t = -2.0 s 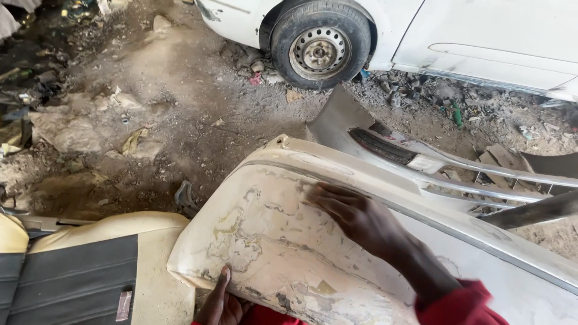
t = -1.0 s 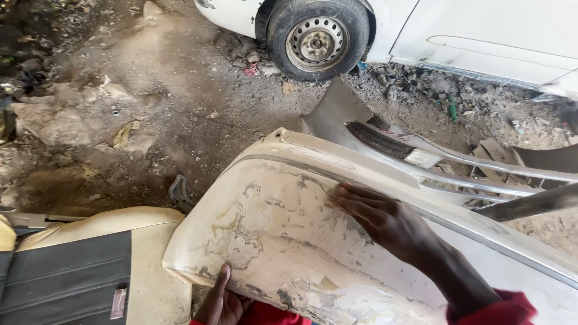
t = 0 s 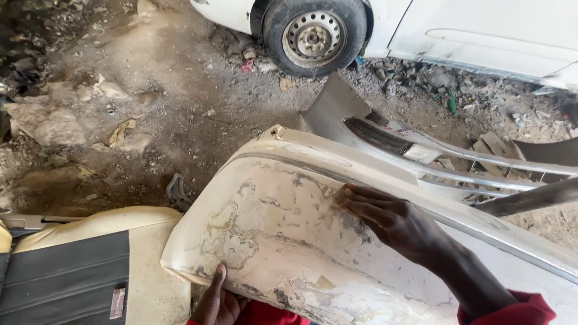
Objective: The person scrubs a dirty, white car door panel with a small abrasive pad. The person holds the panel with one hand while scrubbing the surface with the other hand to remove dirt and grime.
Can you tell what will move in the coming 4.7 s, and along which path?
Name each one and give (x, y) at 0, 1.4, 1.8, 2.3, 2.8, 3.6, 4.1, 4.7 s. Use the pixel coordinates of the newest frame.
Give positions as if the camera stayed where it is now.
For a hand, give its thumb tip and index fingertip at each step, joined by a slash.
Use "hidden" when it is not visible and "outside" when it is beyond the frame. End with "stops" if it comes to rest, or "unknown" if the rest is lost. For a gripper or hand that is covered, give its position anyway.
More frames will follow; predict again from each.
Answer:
small abrasive pad: (342, 195) (282, 171) (337, 194) (275, 172) (318, 188) (336, 195) (272, 170) (295, 179)
right hand: (355, 217)/(338, 199) (293, 187)/(282, 172) (349, 216)/(335, 198) (290, 189)/(276, 175) (330, 209)/(316, 189) (349, 217)/(336, 198) (276, 186)/(266, 173) (308, 198)/(294, 181)

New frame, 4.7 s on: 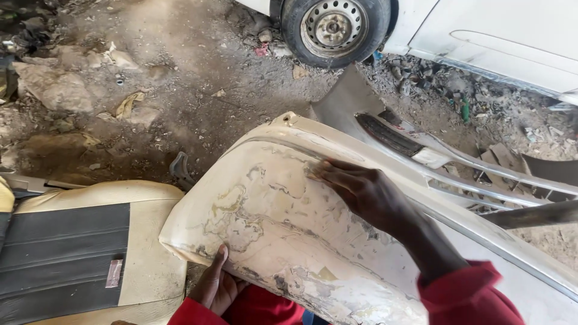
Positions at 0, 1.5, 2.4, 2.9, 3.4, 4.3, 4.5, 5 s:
small abrasive pad: (315, 169) (353, 189) (346, 188) (293, 158) (347, 203) (350, 203) (333, 187) (326, 178)
right hand: (326, 189)/(314, 171) (362, 214)/(351, 193) (354, 214)/(341, 193) (300, 175)/(290, 159) (359, 228)/(347, 209) (359, 230)/(347, 208) (343, 211)/(331, 190) (335, 200)/(322, 179)

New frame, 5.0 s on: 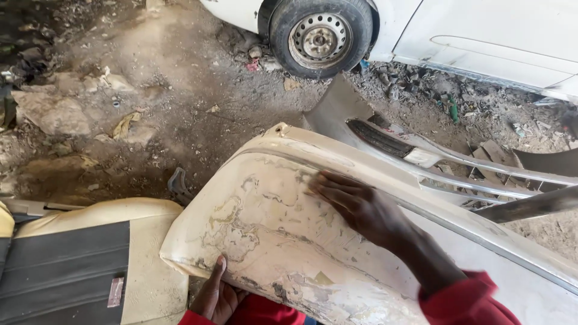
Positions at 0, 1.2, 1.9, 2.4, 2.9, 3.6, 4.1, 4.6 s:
small abrasive pad: (315, 182) (344, 201) (311, 183) (289, 170) (329, 191) (280, 164) (335, 197) (284, 169)
right hand: (325, 203)/(311, 183) (356, 224)/(344, 207) (322, 205)/(308, 185) (297, 188)/(285, 170) (340, 217)/(328, 194) (291, 180)/(279, 165) (346, 219)/(333, 202) (293, 187)/(282, 170)

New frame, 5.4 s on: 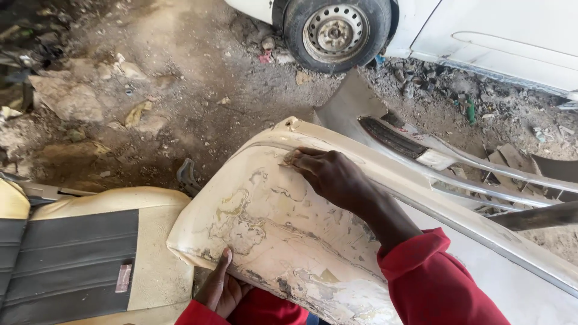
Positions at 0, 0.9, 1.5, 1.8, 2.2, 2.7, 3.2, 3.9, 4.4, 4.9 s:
small abrasive pad: (291, 158) (299, 162) (362, 206) (309, 171) (326, 177) (339, 180) (334, 180) (303, 165) (370, 206) (298, 164)
right hand: (296, 174)/(286, 161) (305, 179)/(296, 166) (374, 230)/(362, 212) (319, 190)/(307, 172) (336, 199)/(323, 179) (348, 203)/(335, 183) (345, 201)/(330, 182) (310, 182)/(299, 166) (381, 231)/(370, 209) (305, 182)/(294, 168)

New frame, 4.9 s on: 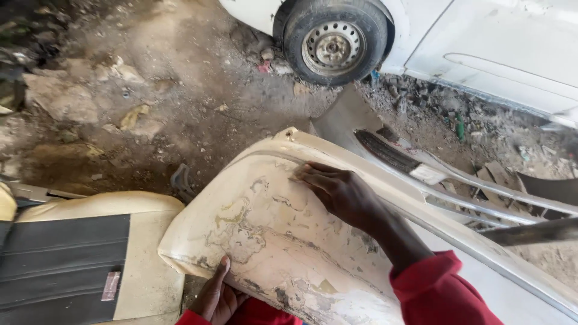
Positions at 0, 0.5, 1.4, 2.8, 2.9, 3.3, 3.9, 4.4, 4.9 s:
small abrasive pad: (300, 172) (372, 220) (348, 202) (330, 198) (310, 183) (310, 183) (310, 184) (330, 200) (306, 184)
right hand: (306, 191)/(296, 176) (381, 242)/(372, 220) (355, 227)/(344, 206) (338, 221)/(327, 200) (316, 203)/(305, 183) (318, 202)/(306, 183) (319, 208)/(307, 187) (341, 224)/(328, 201) (315, 206)/(303, 186)

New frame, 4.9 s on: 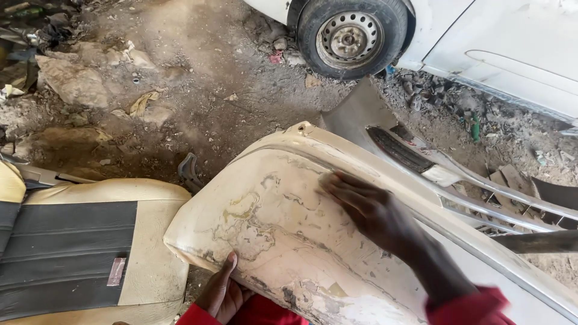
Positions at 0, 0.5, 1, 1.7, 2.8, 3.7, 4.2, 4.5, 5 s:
small abrasive pad: (326, 182) (347, 192) (342, 183) (397, 221) (402, 225) (420, 195) (408, 228) (355, 186) (424, 234)
left hand: (234, 253)/(245, 247) (234, 253)/(243, 245) (234, 252)/(243, 246) (232, 252)/(238, 241) (234, 254)/(243, 245) (231, 249)/(235, 241) (230, 252)/(238, 243) (230, 251)/(238, 243) (230, 250)/(234, 238)
right hand: (335, 207)/(324, 185) (356, 216)/(345, 194) (348, 206)/(338, 185) (405, 247)/(397, 226) (408, 250)/(402, 228) (424, 222)/(416, 197) (415, 254)/(405, 234) (360, 207)/(349, 189) (427, 260)/(419, 236)

